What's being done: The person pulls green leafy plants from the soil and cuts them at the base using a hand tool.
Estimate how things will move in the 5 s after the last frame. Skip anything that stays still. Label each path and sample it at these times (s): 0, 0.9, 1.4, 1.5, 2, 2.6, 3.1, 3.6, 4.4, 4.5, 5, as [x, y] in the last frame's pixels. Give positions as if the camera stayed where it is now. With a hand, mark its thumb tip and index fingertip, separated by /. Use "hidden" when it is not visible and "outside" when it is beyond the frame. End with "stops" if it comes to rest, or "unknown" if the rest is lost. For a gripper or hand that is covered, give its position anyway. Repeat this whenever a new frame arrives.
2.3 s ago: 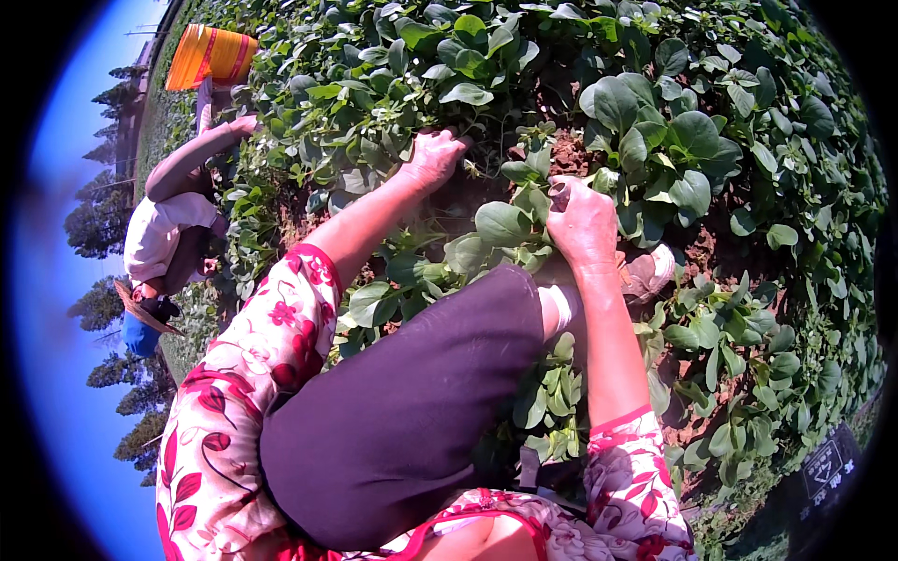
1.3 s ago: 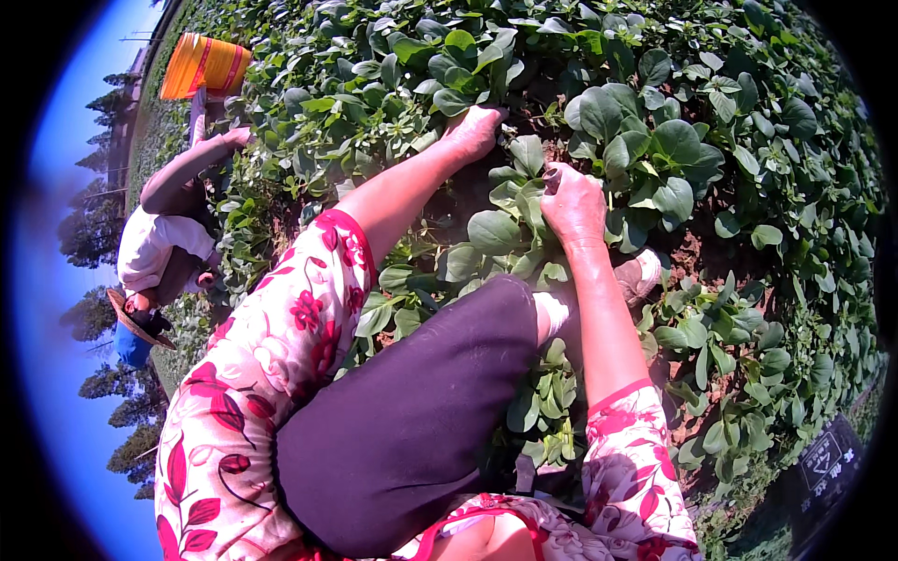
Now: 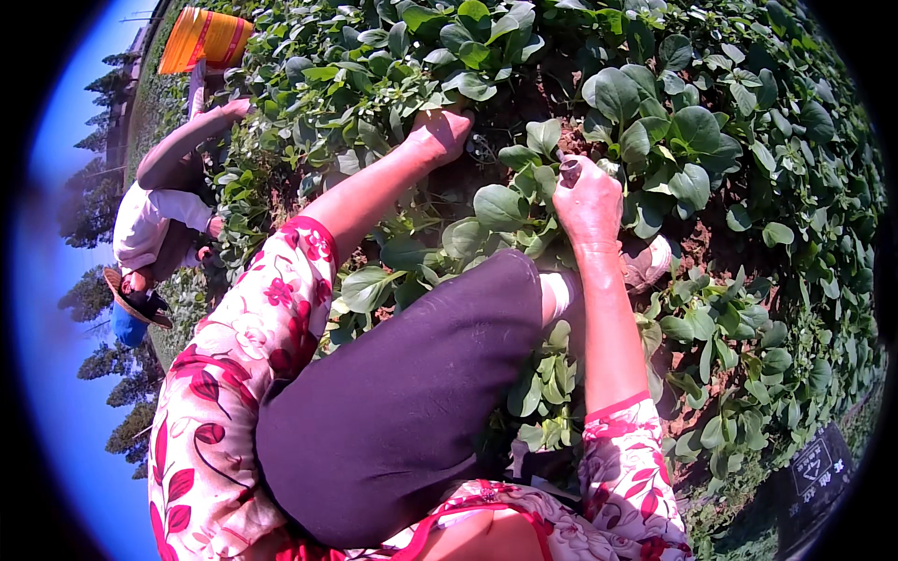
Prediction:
small metal weeding hoe: [568, 170] [555, 170] [528, 157] [521, 135] [510, 135] [500, 125] [498, 122] [486, 197] [483, 187] [505, 183] [504, 213]
bunch of green weeds: hidden hidden hidden hidden hidden [464, 117] [463, 116] [448, 188] [431, 144] [397, 100] [465, 146]
left hand: [460, 141]/[462, 132] [458, 103]/[461, 86] [452, 116]/[449, 114] [463, 112]/[458, 114] [457, 118]/[456, 114] [455, 117]/[456, 111] [452, 111]/[450, 102] [431, 191]/[429, 169] [428, 150]/[428, 141] [406, 114]/[411, 99] [461, 168]/[456, 159]
right hand: [567, 173]/[566, 161] [542, 172]/[549, 161] [547, 172]/[541, 162] [530, 149]/[527, 139] [512, 145]/[508, 132] [513, 131]/[507, 121] [511, 129]/[507, 122] [514, 226]/[503, 213] [516, 211]/[507, 199] [541, 215]/[529, 198] [539, 229]/[526, 214]

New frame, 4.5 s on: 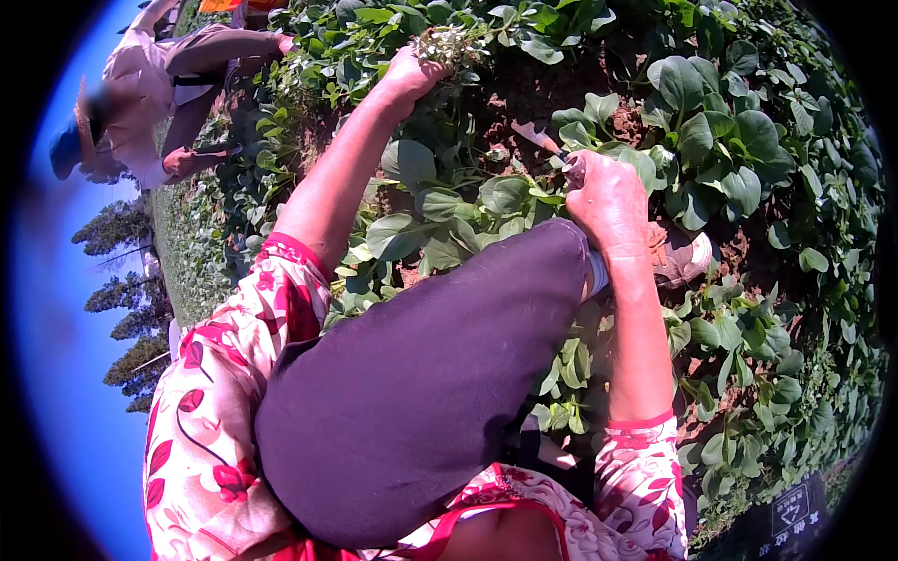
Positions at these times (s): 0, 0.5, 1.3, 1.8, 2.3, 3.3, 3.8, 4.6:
small metal weeding hoe: [553, 147] [549, 177] [511, 164] [479, 167] [477, 156] [534, 189] [613, 200] [627, 201]
bunch of green weeds: [449, 49] [516, 104] [475, 164] [458, 147] [446, 160] [505, 167] [554, 135] [521, 126]
left hand: [457, 65]/[463, 51] [508, 126]/[503, 117] [459, 183]/[450, 174] [448, 168]/[432, 169] [444, 152]/[443, 153] [484, 180]/[478, 175] [547, 172]/[531, 156] [531, 158]/[539, 139]
right hand: [585, 186]/[575, 167] [583, 200]/[572, 183] [551, 195]/[533, 176] [499, 176]/[488, 166] [507, 173]/[496, 163] [566, 214]/[552, 193] [654, 236]/[644, 213] [663, 246]/[656, 227]

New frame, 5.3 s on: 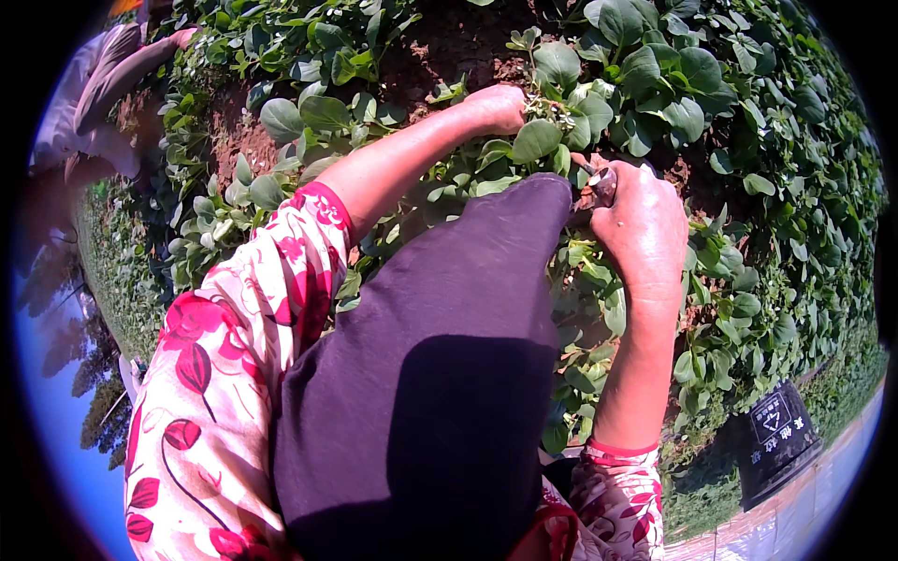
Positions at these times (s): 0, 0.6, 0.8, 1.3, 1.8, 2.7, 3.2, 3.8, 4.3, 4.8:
small metal weeding hoe: [585, 165] [559, 144] [550, 139] [676, 343] [716, 489] [565, 487] [538, 432] [579, 446] outside [711, 527]
bunch of green weeds: [542, 109] [500, 66] [414, 26] [382, 43] [199, 130] hidden [717, 518] hidden hidden hidden
left hand: [525, 134]/[523, 121] [516, 90]/[521, 81] [434, 49]/[437, 40] [356, 51]/[353, 45] [208, 123]/[221, 117] unknown
right hand: [609, 197]/[607, 184] [564, 164]/[572, 157] [577, 182]/[582, 161] [687, 452]/[704, 435] [693, 523]/[712, 512] [544, 497]/[550, 493] [531, 435]/[537, 431] [554, 459]/[561, 457] outside [469, 433]/[473, 426]

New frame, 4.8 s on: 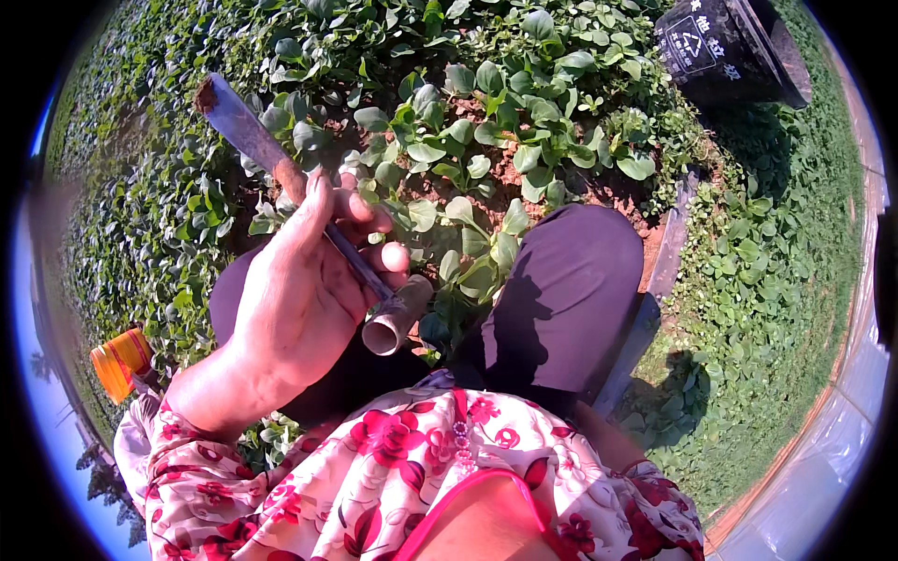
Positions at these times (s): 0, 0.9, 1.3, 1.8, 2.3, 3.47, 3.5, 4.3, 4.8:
small metal weeding hoe: [297, 189] [394, 120] [414, 146] [352, 178] [351, 174] [359, 203] [353, 200] [628, 166] [684, 157]
small folding stool with striped seat: hidden hidden [520, 500] [607, 338] [551, 245] [557, 219] stops
left hand: [286, 185]/[338, 211] [405, 139]/[400, 169] [419, 159]/[411, 193] [365, 190]/[364, 214] [363, 176]/[365, 215] [365, 206]/[380, 220] [364, 205]/[384, 228] [430, 92]/[477, 156] [734, 129]/[700, 163]
right hand: [562, 414]/[564, 406] [462, 428]/[467, 418] [470, 487]/[476, 475] [629, 373]/[631, 324] [580, 245]/[548, 215] [343, 298]/[373, 277] [334, 292]/[368, 267] [651, 233]/[651, 230] [707, 194]/[692, 189]

